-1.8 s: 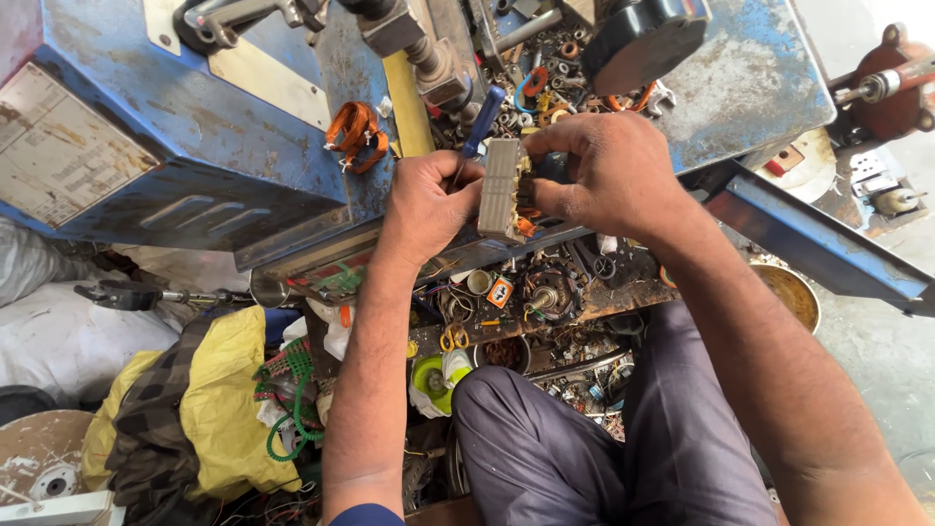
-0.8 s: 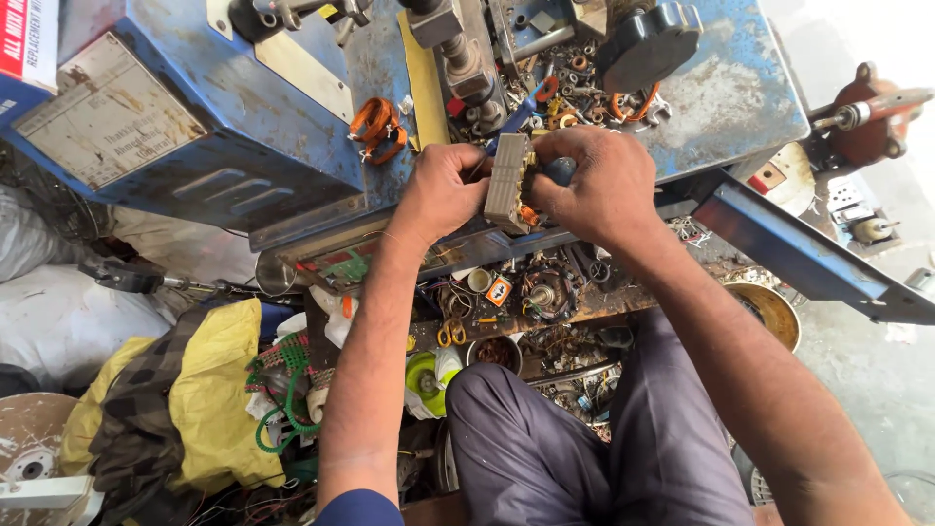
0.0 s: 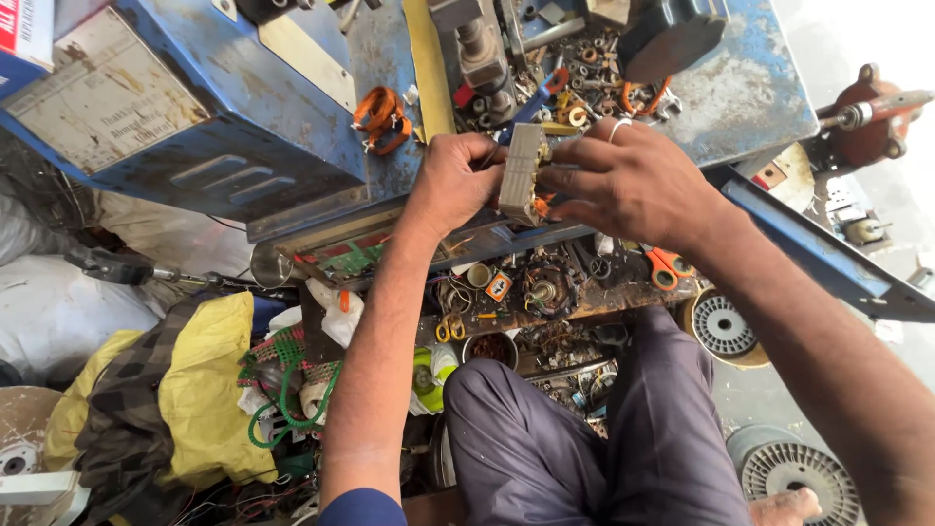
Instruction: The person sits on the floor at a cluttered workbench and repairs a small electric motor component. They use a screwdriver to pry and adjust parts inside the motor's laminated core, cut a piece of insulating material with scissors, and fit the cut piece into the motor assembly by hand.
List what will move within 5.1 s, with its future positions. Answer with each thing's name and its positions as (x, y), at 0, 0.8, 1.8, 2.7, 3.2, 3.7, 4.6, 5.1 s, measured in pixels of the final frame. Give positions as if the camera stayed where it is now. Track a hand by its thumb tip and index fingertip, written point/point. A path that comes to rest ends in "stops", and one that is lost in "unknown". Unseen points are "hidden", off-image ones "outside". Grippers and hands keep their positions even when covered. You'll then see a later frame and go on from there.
laminated motor stator core: (522, 172) (538, 158) (537, 163) (506, 181) stops
blue-handled screwdriver: (519, 117) (498, 115) (506, 110) (380, 206) (432, 174) (446, 188) stops
orange-handled scissors: (662, 263) (662, 263) (662, 263) (662, 263) (656, 257) (662, 255) (605, 390) (486, 325)
long yellow insulation paper strip: (428, 70) (428, 70) (428, 70) (428, 70) (428, 70) (428, 70) (403, 155) (408, 129)
left hand: (515, 165)/(509, 163) (520, 152)/(518, 146) (536, 148)/(529, 147) (420, 214)/(419, 198) (460, 165)/(455, 159) (471, 150)/(456, 127) (424, 215)/(426, 196) (375, 212)/(362, 201)
right hand: (559, 222)/(547, 186) (555, 205)/(560, 171) (570, 202)/(566, 172) (603, 344)/(611, 321) (671, 268)/(672, 260) (675, 258)/(674, 243) (615, 401)/(599, 348) (506, 341)/(479, 293)

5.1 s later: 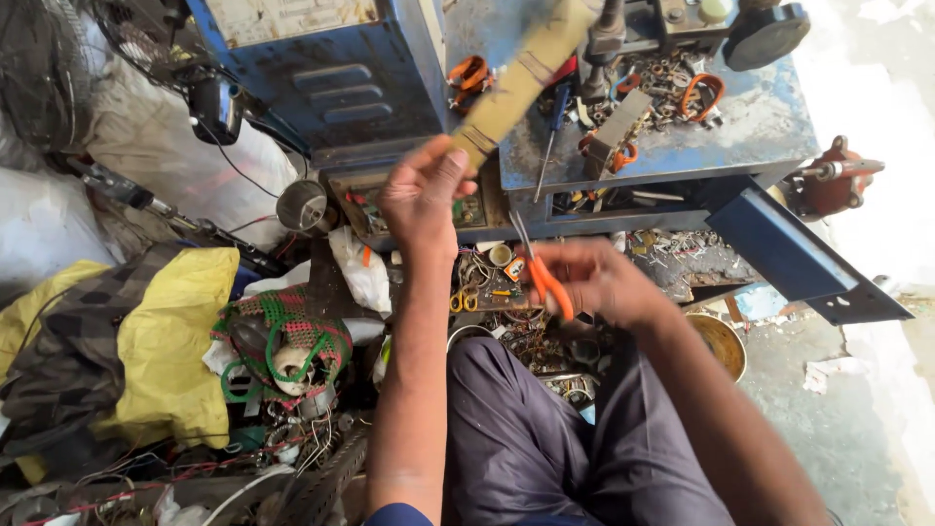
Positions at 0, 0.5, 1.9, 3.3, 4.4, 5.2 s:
orange-handled scissors: (541, 275) (493, 221) (482, 229) (515, 200) hidden (535, 126)
long yellow insulation paper strip: (523, 80) (516, 95) (523, 119) (568, 98) (521, 104) (558, 103)
left hand: (455, 156)/(445, 143) (440, 171)/(434, 157) (444, 168)/(441, 149) (475, 137)/(472, 126) (534, 114)/(531, 108) (488, 105)/(494, 98)
right hand: (548, 298)/(524, 255) (505, 246)/(473, 207) (488, 251)/(456, 210) (518, 226)/(497, 181) (542, 119)/(550, 113) (670, 430)/(665, 410)

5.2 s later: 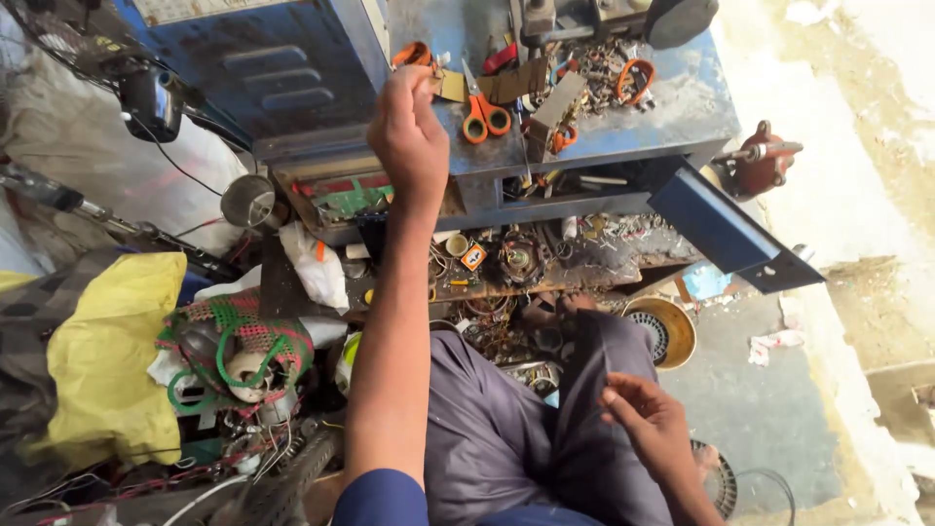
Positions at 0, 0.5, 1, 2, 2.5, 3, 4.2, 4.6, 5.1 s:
laminated motor stator core: (555, 113) (555, 113) (555, 113) (555, 113) (555, 113) (555, 113) (551, 120) (608, 112) (596, 137)
small flat insulation paper piece: (435, 70) (538, 106) (615, 132) (615, 132) (615, 132) (615, 132) hidden hidden hidden
small folded insulation paper piece: hidden hidden hidden (600, 205) (598, 203) (581, 214) (522, 152) (481, 153) (567, 159)
left hand: (418, 83)/(423, 76) (630, 129)/(631, 134) (639, 202)/(663, 182) (600, 206)/(604, 189) (604, 210)/(604, 189) (579, 221)/(580, 206) (511, 159)/(513, 150) (475, 161)/(476, 151) (555, 159)/(559, 148)
right hand: (611, 397)/(608, 380) (607, 349)/(604, 333) (686, 244)/(653, 220) (608, 217)/(607, 196) (601, 218)/(602, 199) (586, 224)/(589, 210) (562, 133)/(575, 101) (585, 106)/(579, 88) (577, 138)/(559, 108)

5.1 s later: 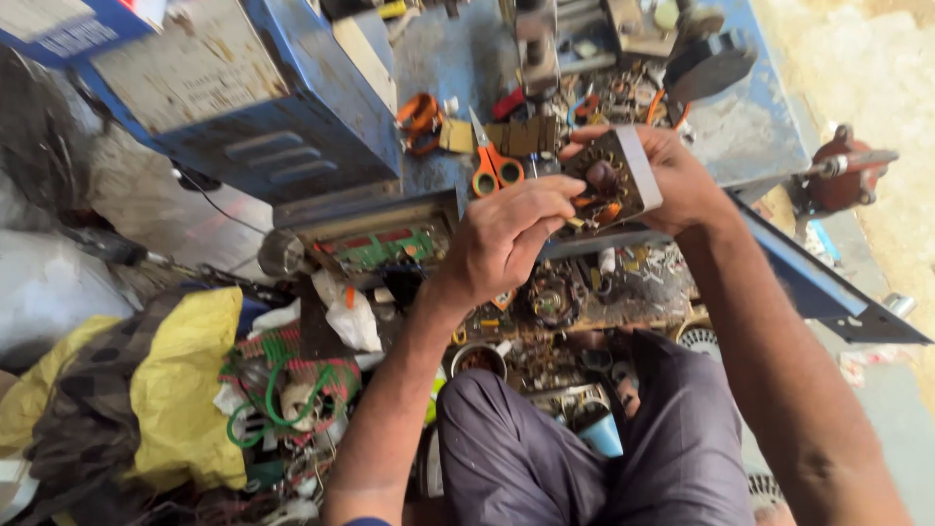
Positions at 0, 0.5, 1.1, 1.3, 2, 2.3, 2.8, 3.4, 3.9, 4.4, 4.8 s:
laminated motor stator core: (617, 177) (636, 223) (609, 187) (628, 171) (660, 169) (667, 164) (649, 151) (591, 156) (605, 154) (624, 149) (629, 152)
small folded insulation paper piece: (576, 219) (587, 259) (553, 189) (585, 161) hidden hidden hidden hidden hidden hidden hidden
left hand: (562, 217)/(564, 208) (561, 264)/(575, 261) (533, 193)/(538, 185) (570, 167)/(573, 154) (618, 154)/(612, 156) (612, 158)/(607, 161) (627, 220)/(612, 175) (604, 187)/(570, 127) (596, 176)/(589, 140) (607, 173)/(606, 137) (608, 178)/(609, 140)
right hand: (596, 174)/(575, 138) (608, 224)/(582, 199) (587, 187)/(567, 155) (605, 160)/(597, 128) (632, 161)/(617, 123) (636, 157)/(616, 117) (621, 150)/(622, 104) (601, 168)/(605, 131) (589, 222)/(599, 182) (604, 216)/(602, 192) (597, 215)/(606, 188)

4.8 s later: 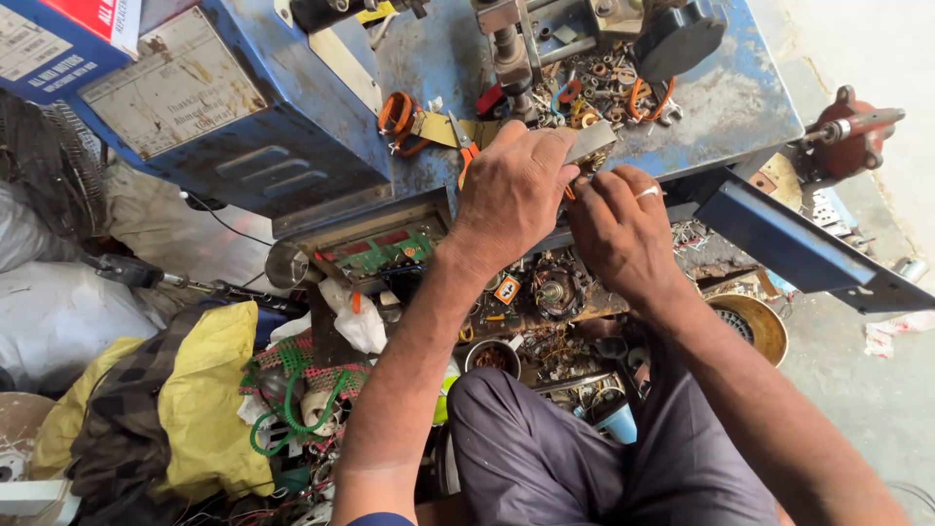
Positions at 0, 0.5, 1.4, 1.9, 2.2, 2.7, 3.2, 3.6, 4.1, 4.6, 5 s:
laminated motor stator core: (586, 146) (594, 146) (604, 134) (604, 134) (603, 133) (602, 135) (601, 137) (600, 138) (595, 140) (587, 141) (576, 144)
small folded insulation paper piece: hidden hidden (607, 177) (592, 184) (592, 183) (589, 184) (589, 184) (586, 181) hidden hidden hidden
left hand: (575, 173)/(570, 136) (582, 171)/(575, 150) (598, 167)/(581, 148) (595, 164)/(580, 147) (595, 163)/(579, 144) (594, 166)/(580, 144) (592, 165)/(577, 148) (591, 163)/(578, 143) (589, 164)/(579, 138) (585, 163)/(576, 138) (573, 171)/(564, 144)
right hand: (575, 208)/(577, 182) (685, 509)/(648, 495) (624, 188)/(626, 182) (606, 211)/(601, 190) (608, 212)/(602, 193) (604, 219)/(597, 193) (596, 213)/(595, 194) (594, 211)/(591, 186) (612, 209)/(581, 186) (600, 194)/(583, 183) (600, 198)/(593, 186)

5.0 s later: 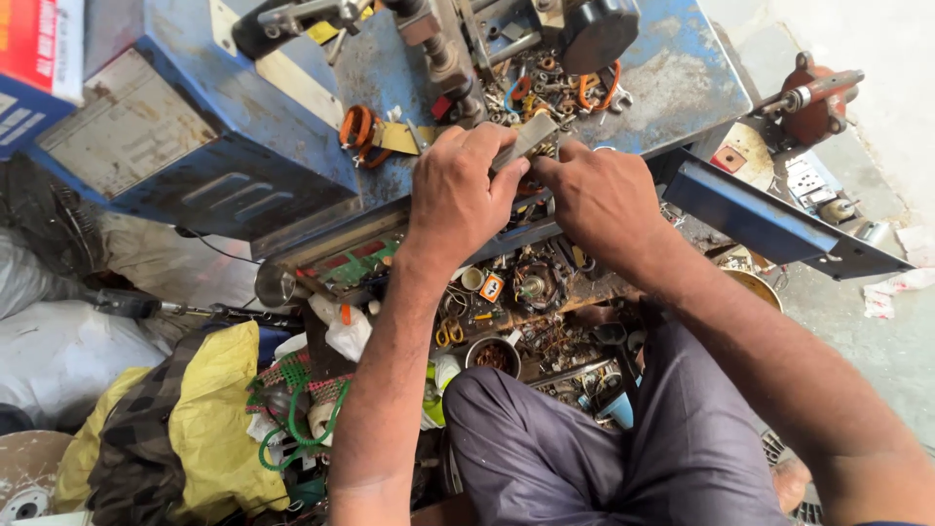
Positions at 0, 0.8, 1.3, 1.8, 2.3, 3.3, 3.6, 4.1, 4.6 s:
laminated motor stator core: (526, 142) (520, 147) (518, 151) (514, 150) (518, 143) (513, 148) (512, 144) (510, 157) (505, 155)
left hand: (524, 168)/(511, 143) (493, 147)/(479, 137) (508, 147)/(503, 143) (510, 144)/(508, 141) (525, 147)/(495, 117) (521, 185)/(480, 110) (515, 180)/(475, 103) (524, 205)/(507, 104) (517, 198)/(504, 104)
right hand: (559, 192)/(551, 180) (547, 148)/(537, 111) (544, 152)/(538, 114) (541, 148)/(531, 114) (553, 184)/(535, 160) (549, 158)/(544, 146) (554, 162)/(537, 153) (554, 177)/(532, 154) (544, 181)/(527, 146)

